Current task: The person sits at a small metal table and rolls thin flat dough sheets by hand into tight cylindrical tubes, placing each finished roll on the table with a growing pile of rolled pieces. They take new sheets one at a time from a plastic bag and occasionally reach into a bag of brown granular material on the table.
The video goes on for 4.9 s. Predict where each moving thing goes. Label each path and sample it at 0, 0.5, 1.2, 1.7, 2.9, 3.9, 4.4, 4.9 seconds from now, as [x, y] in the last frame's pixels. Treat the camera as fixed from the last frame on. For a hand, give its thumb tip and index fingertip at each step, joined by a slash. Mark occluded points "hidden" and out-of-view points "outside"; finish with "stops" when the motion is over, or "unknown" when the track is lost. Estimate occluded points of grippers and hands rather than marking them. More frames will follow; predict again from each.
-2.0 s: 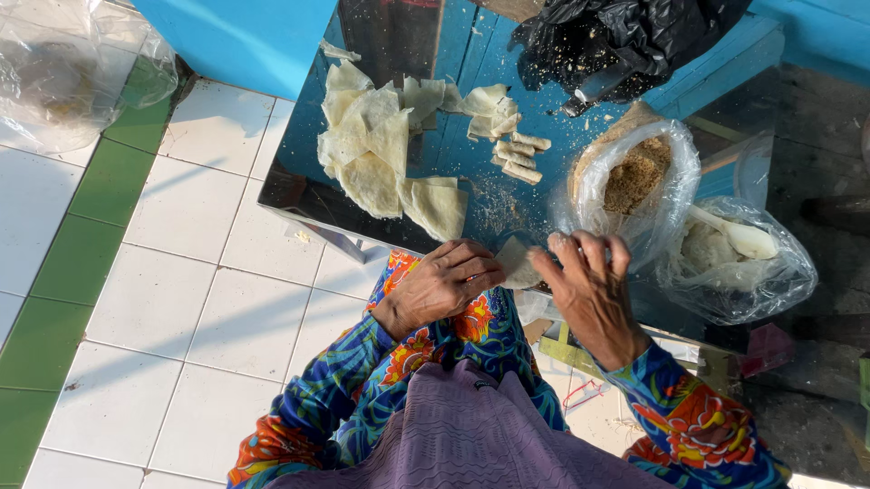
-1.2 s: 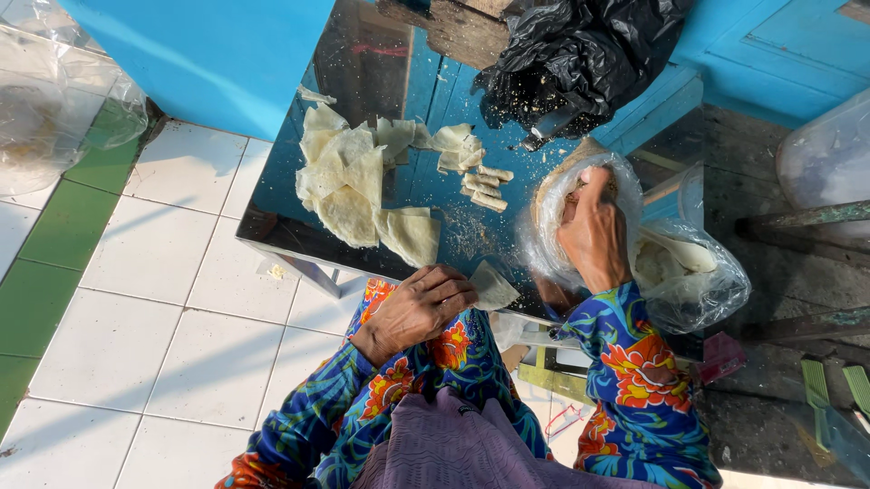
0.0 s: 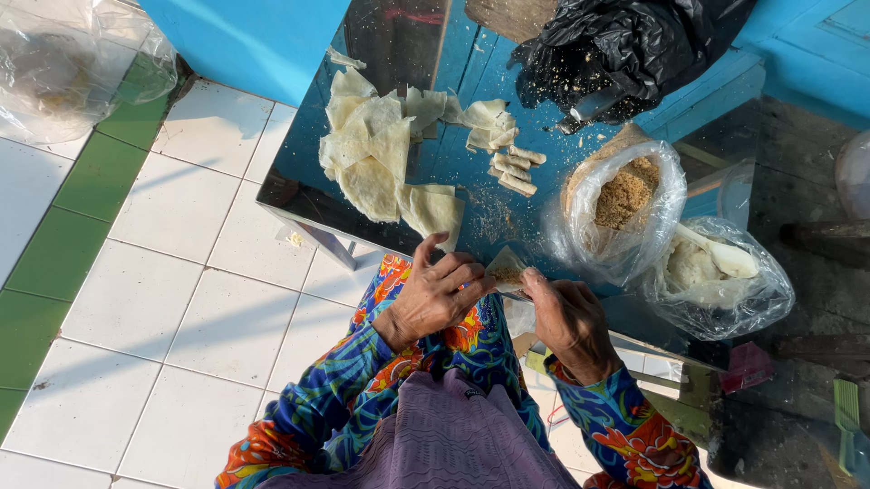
thin dough sheet for rolling: [506, 272] [507, 272] [506, 268] [509, 274] hidden [507, 251] [500, 164] [488, 195]
thin dough sheet for rolling: [432, 212] [432, 212] [432, 212] [432, 212] [432, 212] [432, 212] [442, 215] [498, 226]
left hand: [483, 294]/[492, 281] [480, 300]/[501, 284] [489, 282]/[499, 268] [491, 278]/[498, 265] [487, 278]/[491, 262] [445, 232]/[451, 199] [428, 210]/[429, 189] [478, 234]/[473, 214]
right hand: [531, 293]/[532, 271] [527, 296]/[526, 283] [519, 278]/[536, 220] [515, 280]/[525, 234] [517, 277]/[519, 237] [526, 269]/[540, 208] [515, 200]/[525, 141] [498, 233]/[542, 162]

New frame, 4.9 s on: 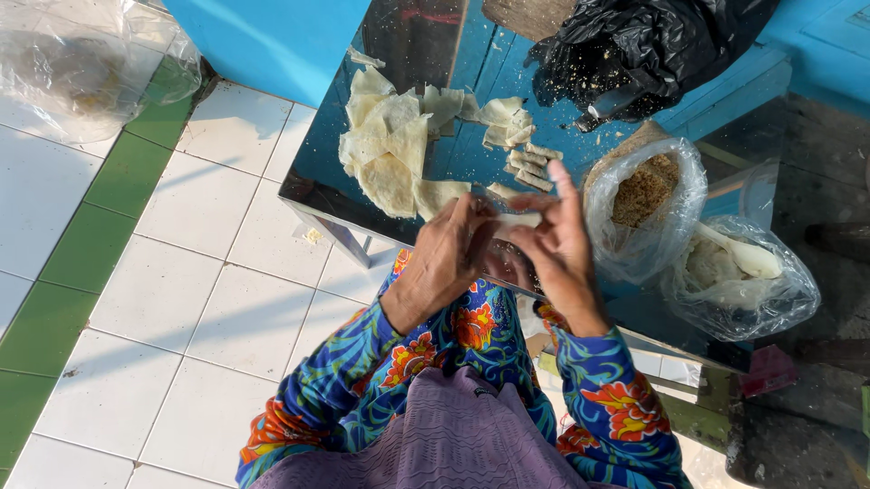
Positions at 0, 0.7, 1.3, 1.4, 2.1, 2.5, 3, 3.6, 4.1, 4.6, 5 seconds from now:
thin dough sheet for rolling: [514, 221] [529, 270] [530, 268] [527, 270] [522, 272] [528, 269] [529, 269] [517, 271] [523, 267] stops
left hand: [493, 232]/[488, 211] [486, 292]/[506, 273] [501, 292]/[505, 277] [499, 293]/[505, 278] [494, 295]/[505, 276] [490, 296]/[503, 277] [491, 296]/[503, 277] [498, 295]/[507, 277] [502, 291]/[504, 277] [493, 304]/[519, 277] [498, 301]/[521, 279]
right hand: [514, 231]/[558, 160] [559, 281]/[521, 239] [577, 278]/[540, 240] [564, 284]/[526, 247] [563, 278]/[529, 248] [641, 261]/[611, 241] [625, 223]/[634, 191] [523, 271]/[531, 250] [548, 292]/[549, 265] [552, 294]/[545, 274] [537, 302]/[552, 260]

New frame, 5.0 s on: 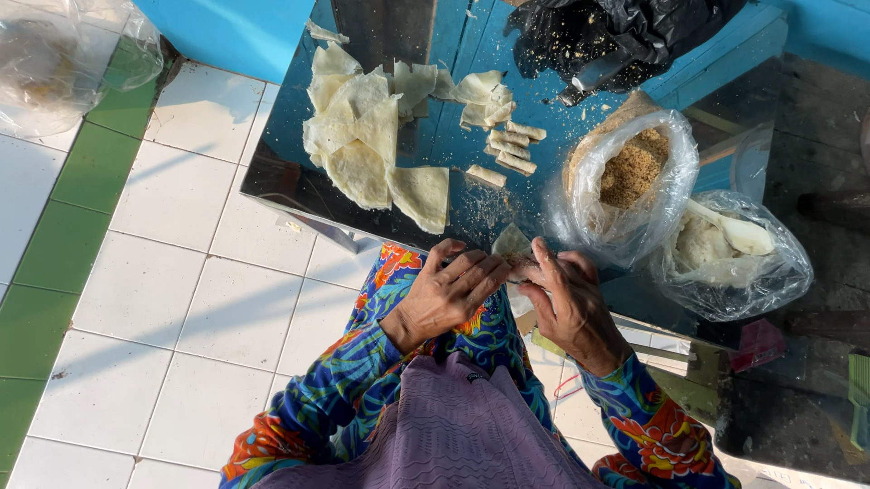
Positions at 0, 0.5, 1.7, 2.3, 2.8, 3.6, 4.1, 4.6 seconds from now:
thin dough sheet for rolling: [514, 254] [512, 244] [511, 257] [512, 242] [512, 229] [509, 158] stops
thin dough sheet for rolling: [421, 196] [421, 196] [421, 196] [421, 196] [421, 196] [434, 196] [502, 230] [513, 247]
left hand: [486, 287]/[509, 264] [494, 276]/[503, 252] [491, 259]/[494, 249] [487, 286]/[492, 251] [469, 220]/[465, 184] [427, 191]/[426, 183] [492, 231]/[479, 211] [470, 281]/[497, 257]
right hand: [526, 286]/[539, 243] [521, 259]/[528, 204] [529, 257]/[531, 196] [535, 264]/[521, 229] [540, 249]/[549, 184] [487, 224]/[506, 157] [522, 223]/[551, 152] [564, 250]/[530, 229]

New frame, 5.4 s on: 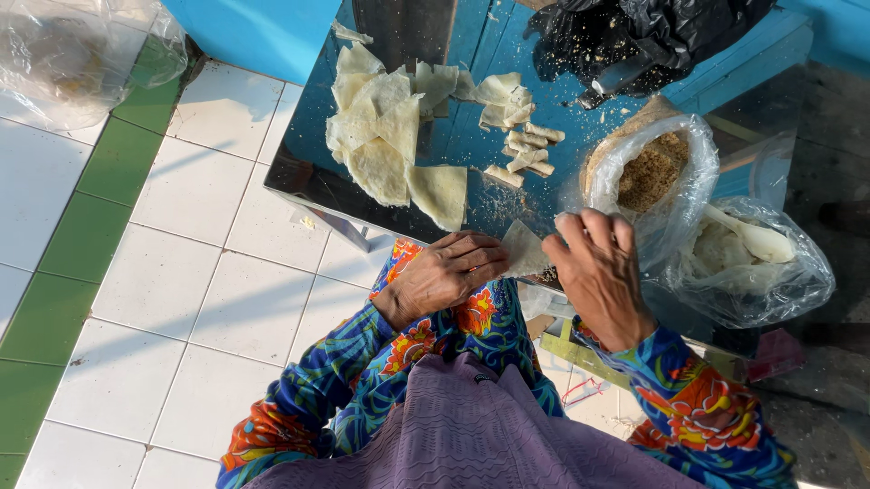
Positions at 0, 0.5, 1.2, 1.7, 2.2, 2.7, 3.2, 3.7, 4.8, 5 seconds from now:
right hand: [566, 251]/[545, 232] [735, 301]/[722, 261] [715, 285]/[708, 251] [723, 275]/[712, 256] [569, 266]/[521, 230] [564, 253]/[524, 220] [550, 269]/[518, 244] [619, 192]/[631, 160] [534, 276]/[539, 247] [548, 268]/[544, 244]

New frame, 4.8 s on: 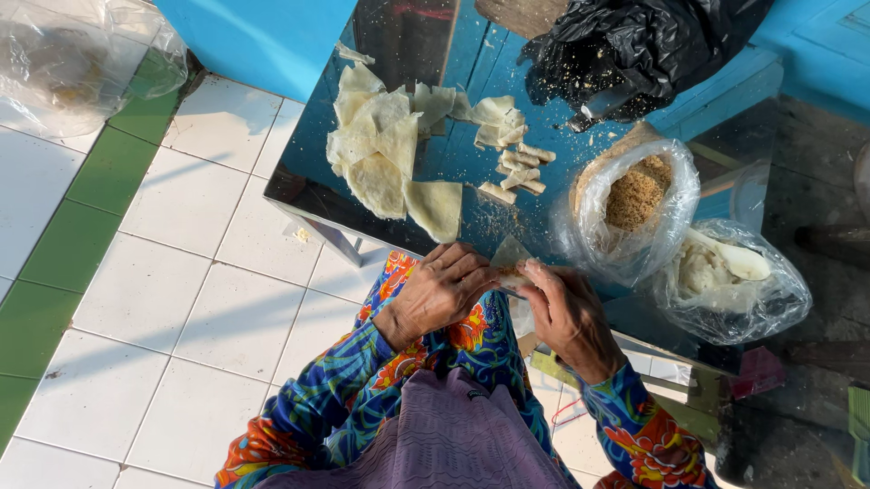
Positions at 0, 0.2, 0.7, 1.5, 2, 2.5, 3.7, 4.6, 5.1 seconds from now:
thin dough sheet for rolling: [511, 264] [511, 266] [515, 262] [511, 256] [514, 262] [514, 261] hidden [498, 151] [498, 151]
thin triangular dough sheet: [435, 208] [435, 208] [435, 208] [435, 208] [435, 208] [435, 208] [448, 212] [498, 224] [504, 244]
left hand: [491, 288]/[492, 275] [483, 287]/[491, 271] [487, 302]/[510, 274] [494, 298]/[507, 267] [500, 257]/[500, 252] [498, 267]/[501, 251] [431, 200]/[435, 180] [495, 241]/[499, 200] [509, 244]/[511, 213]
right hand: [525, 291]/[530, 263] [538, 284]/[535, 260] [540, 284]/[534, 269] [526, 275]/[531, 228] [525, 265]/[531, 202] [522, 261]/[532, 210] [528, 205]/[536, 149] [511, 250]/[553, 194] [530, 247]/[561, 191]

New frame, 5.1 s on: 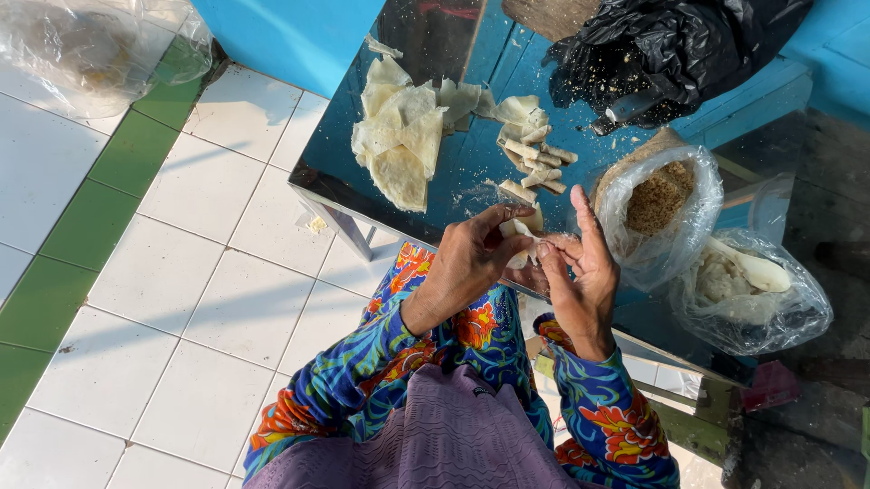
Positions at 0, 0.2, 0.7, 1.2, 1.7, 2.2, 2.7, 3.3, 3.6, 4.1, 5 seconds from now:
thin triangular dough sheet: [522, 242] [549, 237] [533, 249] [528, 266] [522, 270] stops
thin triangular dough sheet: [525, 221] [498, 226] [460, 200] stops
left hand: [525, 243]/[529, 212] [488, 222]/[503, 194] [501, 291]/[517, 259] [485, 294]/[510, 274] [474, 299]/[504, 276] [474, 297]/[506, 275] [472, 293]/[505, 274] [478, 292]/[503, 272] [477, 290]/[500, 273] [478, 287]/[501, 272] [484, 289]/[497, 279]
right hand: [544, 248]/[580, 193] [576, 234]/[604, 191] [558, 271]/[564, 230] [576, 279]/[532, 234] [716, 320]/[714, 281] [727, 302]/[708, 292] [567, 280]/[522, 240] [564, 292]/[527, 273] [646, 227]/[650, 203] [641, 217]/[662, 180] [548, 294]/[551, 265]

